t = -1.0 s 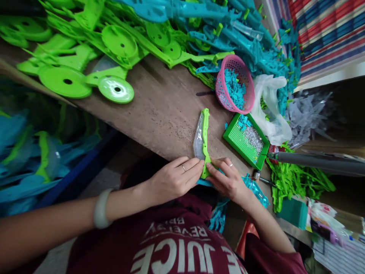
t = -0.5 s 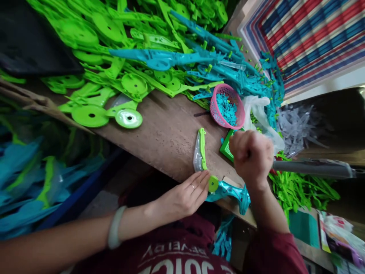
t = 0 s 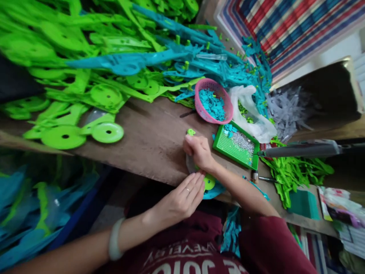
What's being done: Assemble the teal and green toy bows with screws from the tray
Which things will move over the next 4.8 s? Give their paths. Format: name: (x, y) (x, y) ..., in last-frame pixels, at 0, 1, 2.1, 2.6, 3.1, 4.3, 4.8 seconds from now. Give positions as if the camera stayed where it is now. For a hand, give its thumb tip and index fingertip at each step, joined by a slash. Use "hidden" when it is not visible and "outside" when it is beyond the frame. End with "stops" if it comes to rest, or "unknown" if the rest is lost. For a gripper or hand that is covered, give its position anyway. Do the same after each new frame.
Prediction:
grey electric screwdriver: (303, 151) (320, 145) (280, 141) (312, 190) (274, 225) (284, 144) (292, 145)
teal and green toy bow limb: (209, 183) (216, 185) (221, 185) (222, 186) (223, 182) (222, 189) (221, 192)
left hand: (197, 198)/(205, 184) (245, 164)/(244, 157) (213, 190)/(224, 187) (214, 188)/(225, 185) (216, 190)/(225, 186) (214, 196)/(223, 189) (215, 198)/(223, 190)
right hand: (190, 134)/(194, 156) (289, 143)/(296, 134) (262, 138)/(265, 136) (277, 186)/(283, 169) (223, 218)/(219, 209) (266, 141)/(270, 139) unknown

